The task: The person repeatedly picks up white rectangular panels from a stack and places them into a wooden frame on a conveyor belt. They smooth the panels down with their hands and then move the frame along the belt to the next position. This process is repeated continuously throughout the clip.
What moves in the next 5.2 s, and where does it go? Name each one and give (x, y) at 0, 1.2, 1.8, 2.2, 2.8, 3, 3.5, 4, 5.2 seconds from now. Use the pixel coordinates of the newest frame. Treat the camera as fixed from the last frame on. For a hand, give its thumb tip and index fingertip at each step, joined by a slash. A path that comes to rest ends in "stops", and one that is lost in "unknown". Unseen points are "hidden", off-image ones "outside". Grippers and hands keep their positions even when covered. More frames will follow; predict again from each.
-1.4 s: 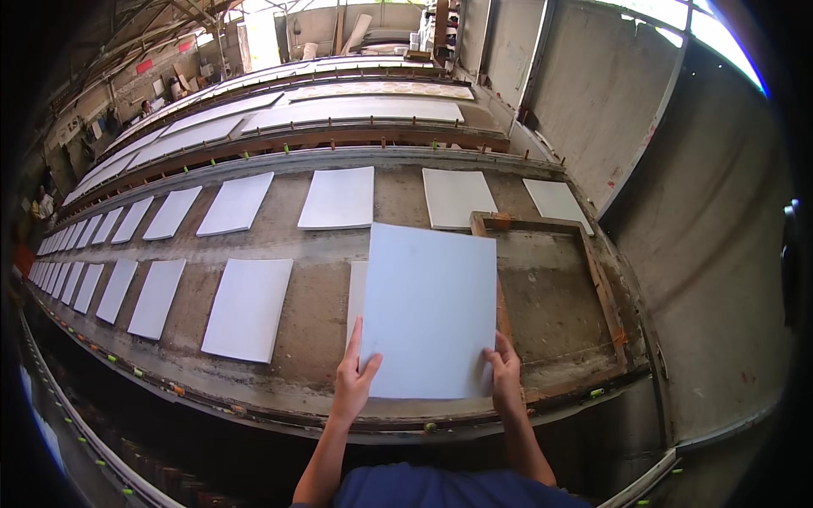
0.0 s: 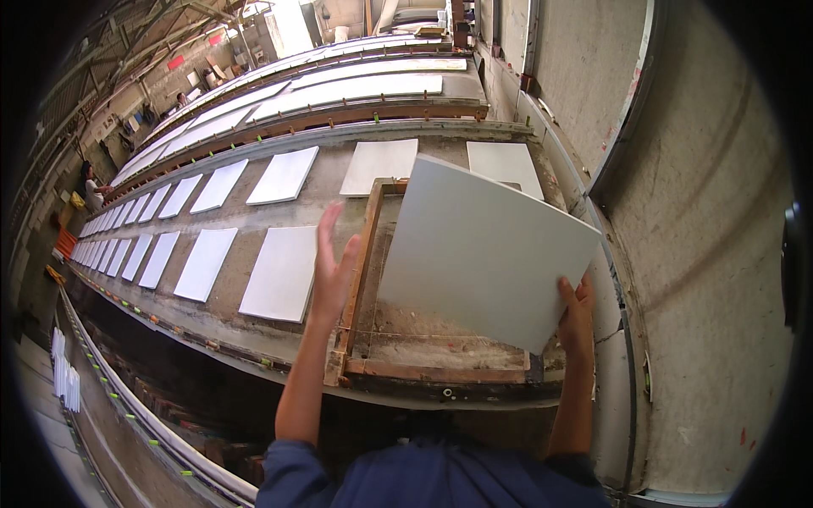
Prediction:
white rectangular panel: (485, 251) (434, 277) (429, 283) (429, 282) (426, 280) (426, 280) (429, 289) (426, 280) (431, 279)
left hand: (363, 236)/(328, 205) (375, 289)/(376, 275) (384, 293)/(382, 287) (383, 291)/(383, 285) (410, 311)/(382, 283) (419, 315)/(402, 277) (436, 254)/(422, 227) (440, 327)/(434, 281) (362, 285)/(353, 248)
right hand: (559, 279)/(566, 260) (476, 285)/(488, 266) (470, 294)/(481, 276) (469, 295)/(485, 276) (459, 296)/(473, 270) (443, 307)/(446, 277) (441, 248)/(442, 229) (449, 305)/(464, 275) (529, 305)/(538, 266)

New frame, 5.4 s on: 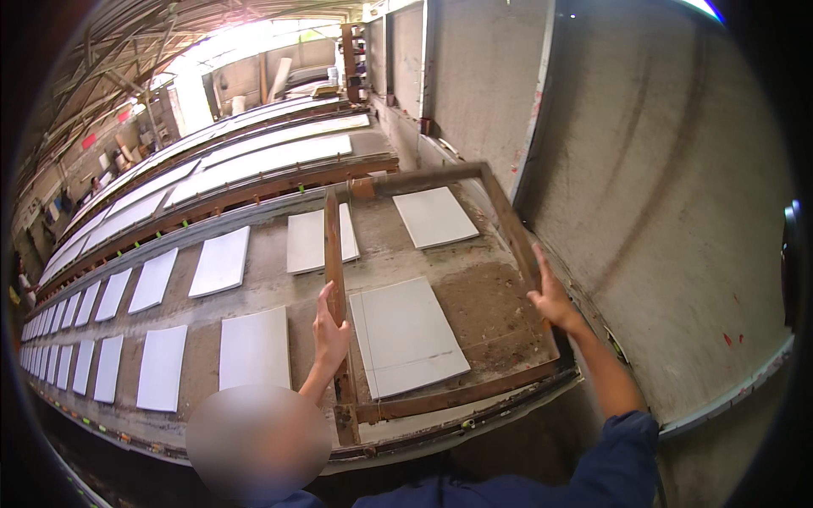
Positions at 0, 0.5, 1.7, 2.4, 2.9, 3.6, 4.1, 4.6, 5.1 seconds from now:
wooden frame with orange tape: (432, 290) (588, 311) (663, 481) outside outside outside outside outside outside
left hand: (345, 321)/(330, 283) (478, 303)/(482, 272) (624, 415)/(642, 404) (641, 462)/(658, 458) (635, 487)/(650, 487) (652, 487)/(668, 483) outside outside outside
right hand: (531, 289)/(538, 241) (660, 385)/(682, 358) unknown

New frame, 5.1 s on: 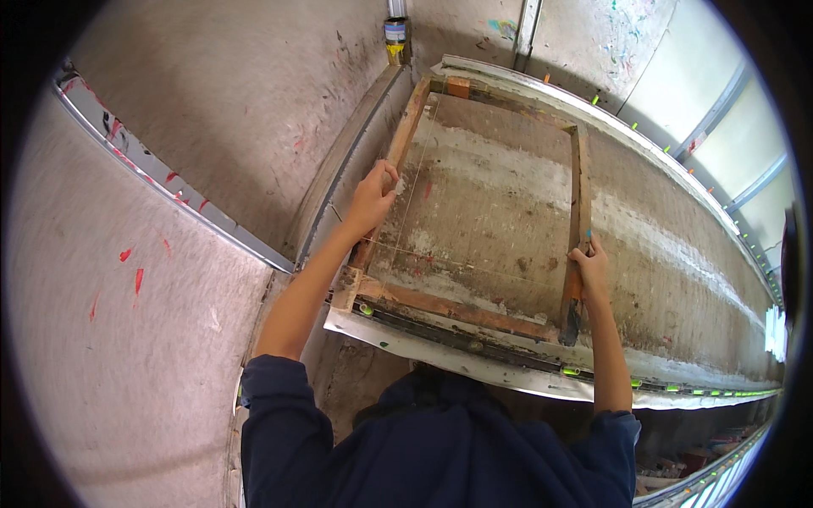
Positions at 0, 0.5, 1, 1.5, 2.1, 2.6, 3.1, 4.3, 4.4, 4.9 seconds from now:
wooden frame with orange tape: (480, 206) (483, 216) (489, 236) (484, 229) (514, 217) stops
left hand: (393, 191)/(390, 178) (398, 199)/(393, 190) (398, 213)/(403, 205) (417, 221)/(413, 208) (500, 280)/(503, 281) (668, 368)/(672, 362) (667, 371)/(674, 360) (719, 385)/(723, 376) (723, 383)/(727, 375) (733, 393)/(736, 387)
right hand: (573, 253)/(587, 231) (565, 259)/(585, 242) (566, 280)/(586, 255) (569, 286)/(589, 260) (613, 338)/(625, 319) (688, 407)/(695, 399) (696, 380)/(700, 372) (725, 382)/(728, 376) (728, 380)/(732, 374) (733, 391)/(736, 385)

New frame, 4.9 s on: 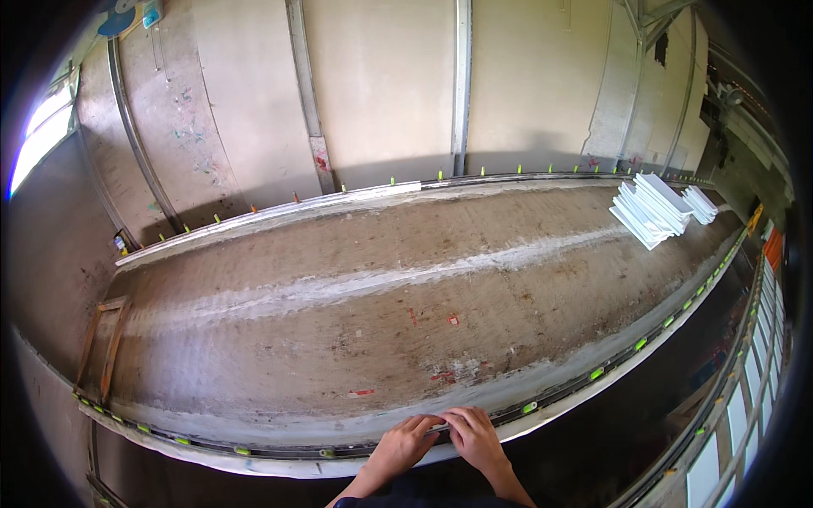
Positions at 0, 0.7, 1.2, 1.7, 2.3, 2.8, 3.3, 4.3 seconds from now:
white rectangular panel: (664, 193) (664, 193) (664, 193) (664, 193) (664, 193) (668, 194) (672, 192) (589, 287)
left hand: (437, 437)/(439, 422) (529, 399)/(532, 382) (638, 353)/(642, 340) (646, 333)/(649, 322) (677, 270)/(676, 262) (660, 206)/(651, 208) (666, 222)/(653, 216) (585, 330)/(558, 319)
right hand: (454, 427)/(446, 416) (562, 383)/(557, 374) (654, 338)/(655, 329) (670, 324)/(669, 315) (703, 261)/(702, 254) (682, 208)/(682, 202) (688, 219)/(691, 208) (619, 308)/(609, 290)

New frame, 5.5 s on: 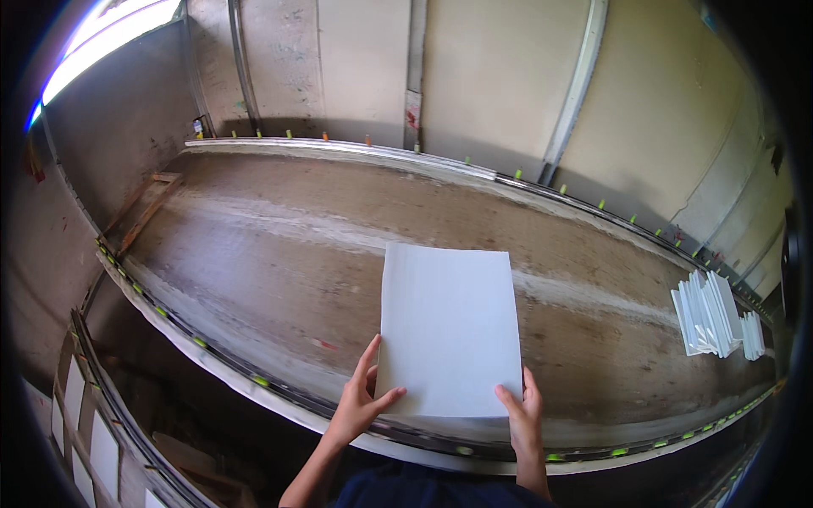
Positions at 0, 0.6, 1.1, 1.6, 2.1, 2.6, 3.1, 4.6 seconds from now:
white rectangular panel: (450, 330) (380, 277) (323, 256) (227, 231) (195, 241) (149, 209) (151, 202) (147, 221)
left hand: (406, 389)/(377, 335) (338, 335)/(321, 298) (265, 311)/(269, 273) (182, 260)/(191, 237) (166, 213)/(179, 208) (127, 220)/(136, 210) (134, 232)/(137, 222) (134, 216)/(137, 211)
right hand: (497, 386)/(509, 361) (420, 356)/(433, 342) (344, 324)/(360, 316) (228, 285)/(248, 276) (213, 280)/(233, 273) (161, 242)/(169, 230) (144, 223)/(160, 218) (146, 218)/(158, 212)

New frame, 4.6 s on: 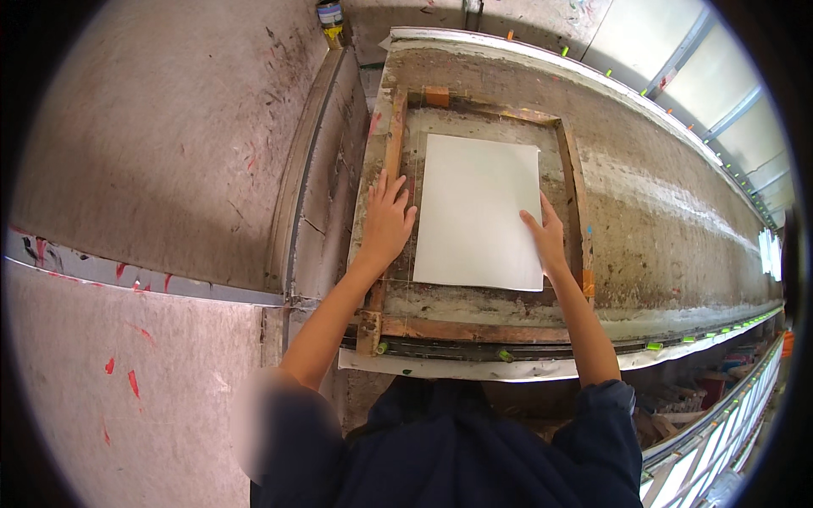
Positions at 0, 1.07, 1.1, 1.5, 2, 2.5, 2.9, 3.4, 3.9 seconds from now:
left hand: (412, 208)/(404, 193) (416, 220)/(413, 209) (415, 220)/(413, 209) (422, 229)/(410, 217) (458, 244)/(450, 203) (469, 178)/(442, 141) (483, 271)/(475, 215) (448, 239)/(437, 192) (386, 231)/(391, 187)
right hand: (522, 213)/(536, 193) (511, 212)/(527, 192) (510, 212)/(528, 192) (504, 221)/(528, 204) (475, 245)/(482, 212) (487, 177)/(496, 154) (493, 250)/(504, 218) (535, 246)/(562, 216) (575, 248)/(594, 218)

